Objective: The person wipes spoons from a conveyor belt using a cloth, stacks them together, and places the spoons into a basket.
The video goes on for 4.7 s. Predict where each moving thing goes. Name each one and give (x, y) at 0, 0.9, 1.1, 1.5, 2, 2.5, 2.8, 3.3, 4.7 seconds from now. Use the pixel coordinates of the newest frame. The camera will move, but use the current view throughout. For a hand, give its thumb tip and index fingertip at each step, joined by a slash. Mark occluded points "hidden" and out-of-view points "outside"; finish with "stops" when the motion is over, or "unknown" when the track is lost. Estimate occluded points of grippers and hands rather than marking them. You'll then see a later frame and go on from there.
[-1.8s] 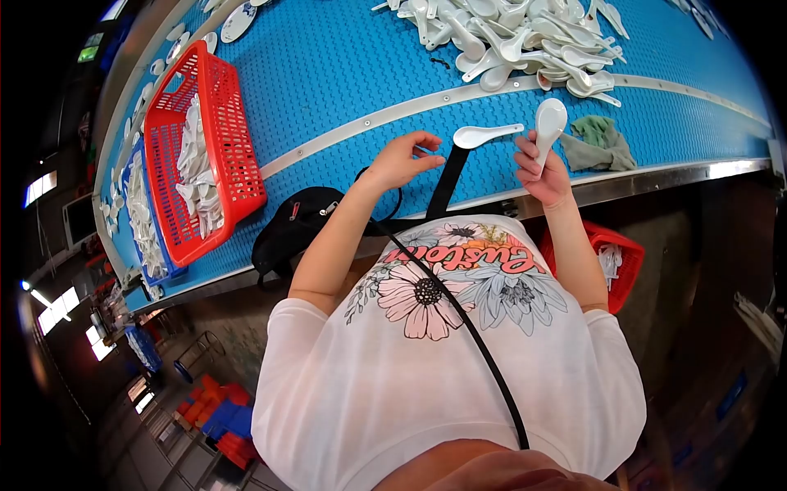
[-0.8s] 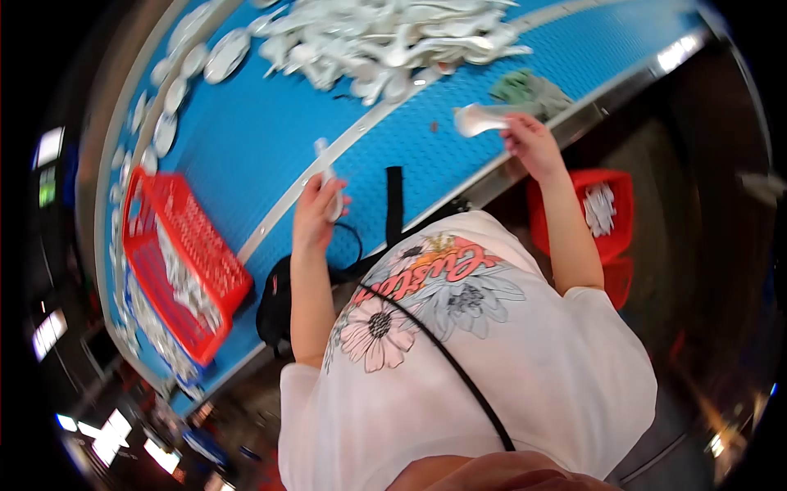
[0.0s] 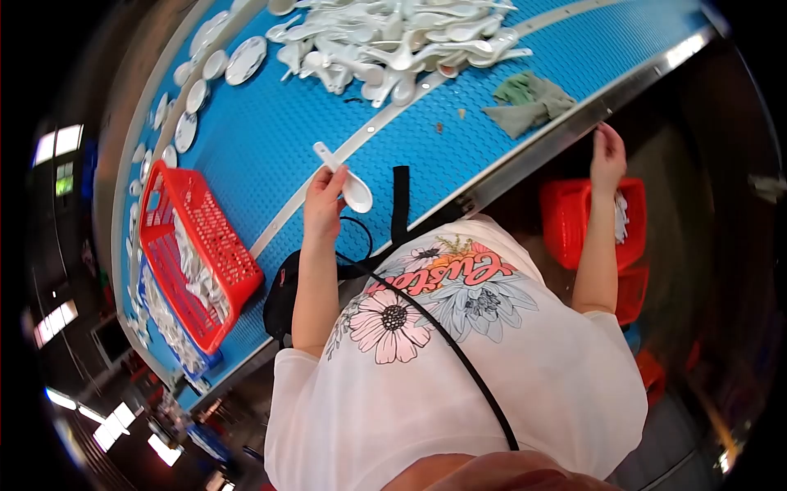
green-grey cloth: (529, 103) (391, 210) (392, 209) (407, 184) stops
white ceramic spoon: (344, 178) (336, 167) (334, 185) (186, 257) hidden hidden hidden hidden hidden
left hand: (339, 167)/(344, 167) (340, 172)/(349, 177) (323, 179)/(329, 183) (181, 268)/(184, 273) (203, 261)/(208, 262) (202, 259)/(207, 259) stops
right hand: (598, 133)/(602, 125) (363, 191)/(356, 188) (369, 195)/(366, 194) (448, 120)/(453, 108) (446, 124)/(448, 115) (434, 136)/(435, 128) (343, 105)/(342, 103) (347, 100)/(346, 98) (530, 199)/(532, 205)

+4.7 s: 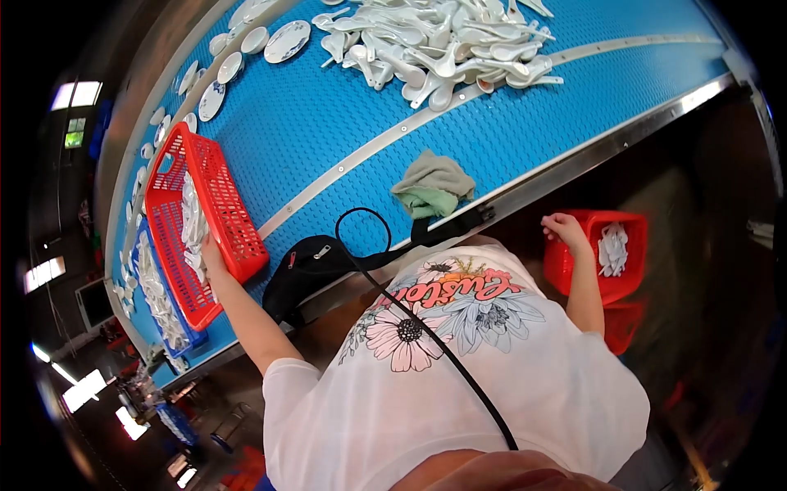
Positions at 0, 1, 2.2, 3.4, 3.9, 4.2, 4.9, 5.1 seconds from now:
stained white ceramic spoon: (491, 82) (491, 82) (601, 258) hidden hidden hidden hidden hidden
bunch of white spoons: hidden hidden hidden (516, 15) outside outside (490, 7) (488, 5)
right hand: (544, 218)/(545, 224) (487, 94)/(494, 94) (597, 263)/(595, 265) outside/(516, 3) outside outside (466, 1)/(472, 6) (463, 3)/(472, 7)

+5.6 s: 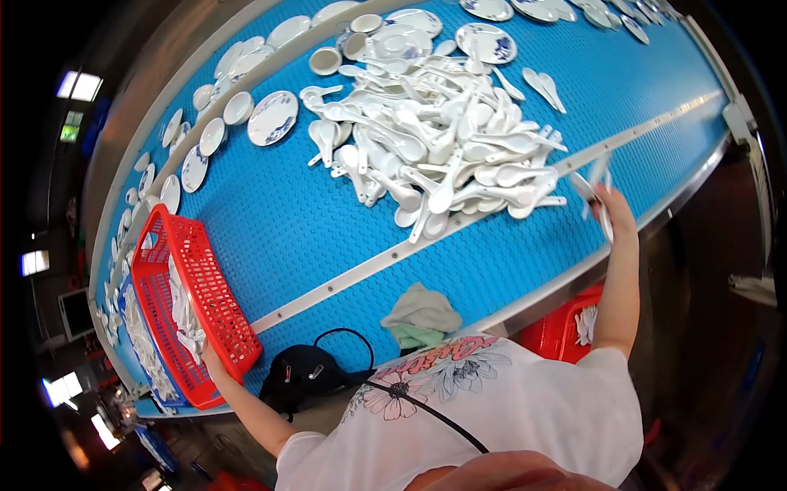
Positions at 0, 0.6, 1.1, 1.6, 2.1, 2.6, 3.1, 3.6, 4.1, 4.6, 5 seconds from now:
bunch of white spoons: (596, 196) (584, 363) hidden hidden hidden hidden hidden hidden hidden hidden hidden
bunch of white spoons: hidden hidden hidden hidden (489, 79) (496, 83) (463, 82) (471, 73) (478, 75) (506, 154) (493, 237)
right hand: (595, 184)/(592, 192) (599, 367)/(586, 367) (624, 203)/(625, 194) (436, 74)/(440, 64) (470, 80)/(480, 85) (492, 48)/(484, 53) (444, 74)/(454, 66) (467, 77)/(461, 63) (460, 69)/(464, 62) (514, 101)/(504, 118) (501, 183)/(489, 199)

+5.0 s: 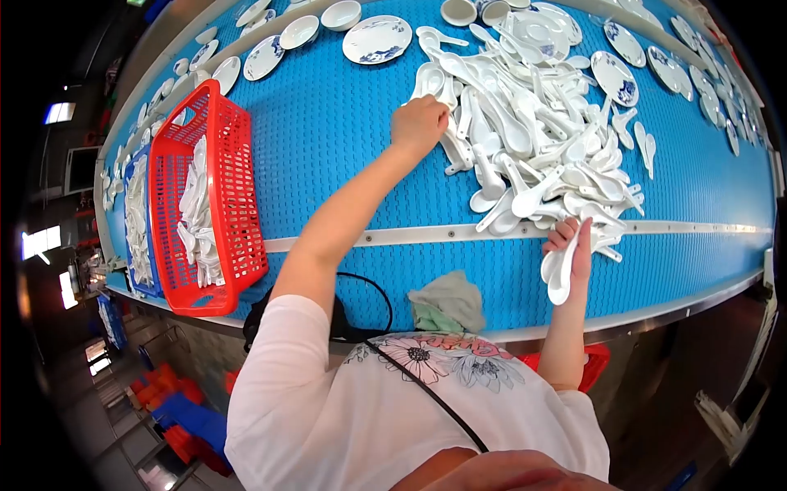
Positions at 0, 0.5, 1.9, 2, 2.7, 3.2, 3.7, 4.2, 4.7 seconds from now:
bunch of white spoons: (561, 265) (534, 300) hidden hidden hidden hidden hidden hidden hidden
white ceramic spoon: hidden hidden hidden hidden (481, 263) (455, 272) (489, 312) (530, 340) (597, 390)
left hand: (445, 115)/(441, 110) (480, 310)/(498, 311) (545, 220)/(563, 216) (537, 225)/(552, 220) (448, 272)/(451, 267) (416, 283)/(414, 277) (452, 327)/(463, 318) (481, 363)/(484, 361) (468, 342)/(472, 330)
right hand: (590, 221)/(575, 229) (562, 266)/(549, 264) (630, 247)/(642, 237) (606, 227)/(615, 219) (548, 291)/(550, 287) (546, 260)/(540, 250) (518, 307)/(504, 297) (557, 344)/(546, 335) (606, 397)/(606, 394)

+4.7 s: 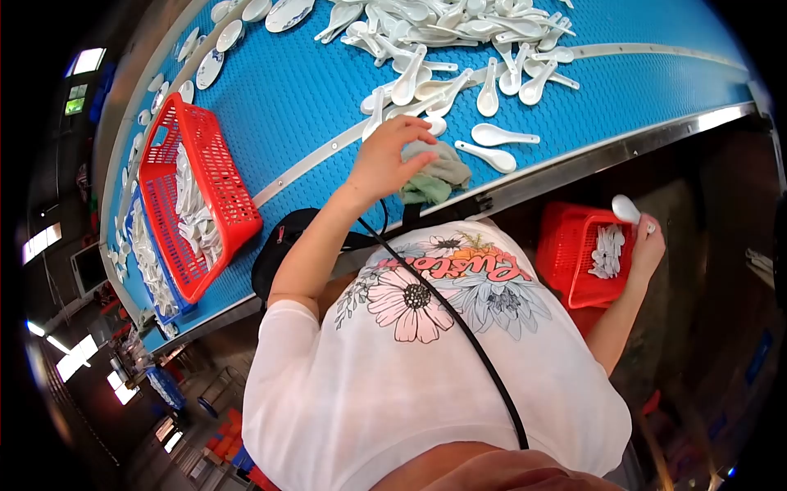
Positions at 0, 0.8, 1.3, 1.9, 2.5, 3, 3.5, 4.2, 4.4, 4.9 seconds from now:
green-grey cloth: (435, 173) (423, 157) (414, 175) (407, 126) (400, 132) (423, 129) (426, 144) (401, 94) (376, 105) (381, 78)
stack of white spoons: hidden (328, 150) (362, 149) (341, 113) (361, 116) (363, 145) (378, 96) (335, 135) (337, 134) (342, 146)
left hand: (433, 157)/(432, 144) (296, 138)/(347, 123) (364, 136)/(395, 134) (359, 116)/(355, 113) (375, 126)/(366, 120) (369, 145)/(355, 142) (381, 106)/(370, 93) (341, 115)/(349, 126) (328, 104)/(346, 123) (363, 124)/(358, 138)
right hand: (644, 215)/(644, 217) (425, 139)/(416, 137) (401, 167)/(396, 151) (422, 153)/(409, 128) (413, 150)/(402, 121) (432, 138)/(420, 119) (428, 149)/(423, 133) (403, 111)/(397, 87) (382, 130)/(374, 118) (389, 90)/(379, 76)

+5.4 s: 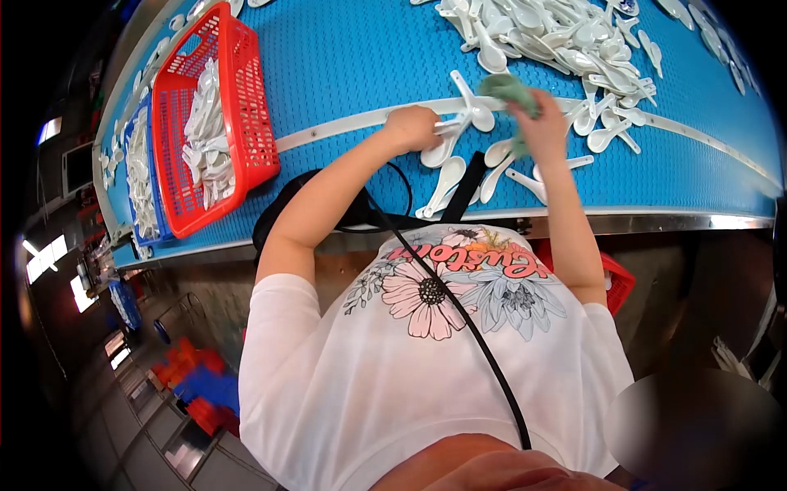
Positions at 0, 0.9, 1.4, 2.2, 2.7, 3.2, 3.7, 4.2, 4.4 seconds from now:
green-grey cloth: (512, 101) (540, 138) (559, 157) (559, 157) (559, 157) (559, 157) (547, 153) (510, 134) (540, 142)
stack of white spoons: (440, 128) (401, 131) (419, 136) (396, 138) (458, 142) (468, 147) (440, 131) (445, 103) (410, 72)
white ceramic spoon: (444, 145) (444, 145) (444, 145) (460, 147) (636, 285) (598, 321) hidden hidden hidden
left hand: (440, 144)/(429, 135) (421, 123)/(423, 119) (438, 146)/(433, 120) (423, 136)/(417, 132) (447, 150)/(455, 133) (465, 156)/(470, 142) (454, 107)/(447, 109) (453, 77)/(446, 72) (405, 35)/(408, 39)
right hand: (512, 104)/(523, 93) (535, 143)/(547, 132) (467, 130)/(458, 109) (490, 145)/(487, 133) (629, 296)/(625, 287) (618, 327)/(607, 315) (565, 150)/(574, 133) (519, 135)/(525, 119) (538, 148)/(546, 127)

